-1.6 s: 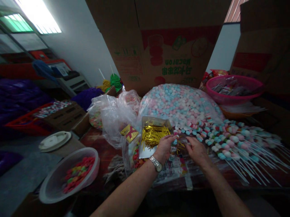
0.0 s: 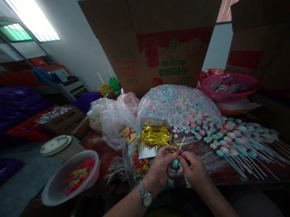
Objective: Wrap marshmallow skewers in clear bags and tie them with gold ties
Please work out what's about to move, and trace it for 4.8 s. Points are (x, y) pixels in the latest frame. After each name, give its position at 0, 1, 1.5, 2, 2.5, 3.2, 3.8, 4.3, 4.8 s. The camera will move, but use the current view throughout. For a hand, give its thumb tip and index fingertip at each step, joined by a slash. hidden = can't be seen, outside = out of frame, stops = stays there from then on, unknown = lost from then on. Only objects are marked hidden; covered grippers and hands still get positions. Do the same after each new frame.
bagged marshmallow skewer: (174, 169) (176, 156) (180, 152) (264, 173) hidden hidden hidden hidden hidden
clear printed candy bag: hidden hidden hidden hidden hidden (179, 153) (186, 154) (177, 144) (177, 146)
left hand: (177, 155)/(173, 150) (174, 155)/(178, 162) (179, 160)/(182, 169) (182, 164)/(182, 159) (179, 151)/(177, 155) (176, 147)/(175, 147) (186, 155)/(183, 157) (172, 147)/(176, 146) (171, 151)/(175, 149)
right hand: (178, 158)/(177, 163) (177, 162)/(176, 171) (181, 166)/(178, 171) (264, 178)/(261, 177) (253, 178)/(252, 172) (181, 147)/(181, 149) (188, 149)/(192, 160) (240, 129)/(236, 129) (217, 156)/(207, 155)

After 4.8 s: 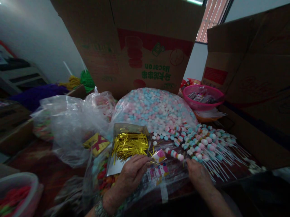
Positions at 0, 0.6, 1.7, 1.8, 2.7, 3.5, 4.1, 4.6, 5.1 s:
clear printed candy bag: (155, 159) (153, 161) (151, 169) (149, 168) (147, 163) (135, 183) (125, 198) (133, 198) (132, 209)
pastel marshmallow skewer: hidden hidden (150, 167) (147, 165) (144, 159) (133, 183) (124, 202) (132, 201) (132, 209)
gold twist tie: hidden hidden hidden hidden hidden hidden (153, 156) (137, 174) (142, 177)
left hand: (147, 165)/(152, 162) (146, 165)/(151, 162) (152, 150)/(152, 150) (151, 148)/(150, 152) (157, 182)/(158, 181) (146, 213)/(142, 216) (133, 174)/(133, 178) (142, 173)/(142, 177) (141, 181)/(139, 189)

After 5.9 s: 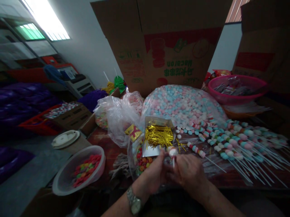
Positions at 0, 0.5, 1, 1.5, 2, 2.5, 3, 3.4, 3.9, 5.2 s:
clear printed candy bag: (171, 157) (176, 150) (259, 164) hidden hidden hidden hidden hidden hidden hidden
pastel marshmallow skewer: (172, 154) (177, 148) (261, 162) hidden hidden hidden hidden hidden hidden hidden
clear printed candy bag: hidden hidden hidden hidden (180, 154) (185, 160) (189, 162) (182, 151) (185, 155) (191, 162)
pastel marshmallow skewer: hidden hidden hidden hidden hidden hidden hidden (229, 134) (215, 159) (215, 167)
left hand: (162, 145)/(174, 151) (172, 160)/(177, 158) (192, 165)/(188, 162) (186, 152)/(185, 155) (178, 153)/(179, 155) (183, 170)/(181, 174) (182, 163)/(182, 168) (176, 154)/(178, 155) (178, 155)/(179, 156) (188, 158)/(186, 161)
right hand: (175, 163)/(174, 168) (169, 161)/(171, 172) (241, 173)/(242, 166) (236, 177)/(235, 165) (183, 154)/(182, 157) (191, 168)/(192, 174) (204, 152)/(207, 164) (242, 148)/(237, 148) (243, 169)/(227, 160) (246, 179)/(231, 170)

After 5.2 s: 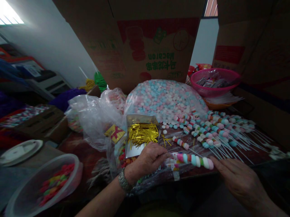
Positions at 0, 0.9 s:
clear printed candy bag: (172, 159) (164, 149)
pastel marshmallow skewer: (195, 160) (175, 153)
left hand: (169, 155)/(168, 159) (157, 145)/(149, 138)
right hand: (221, 167)/(209, 161) (183, 164)/(185, 175)

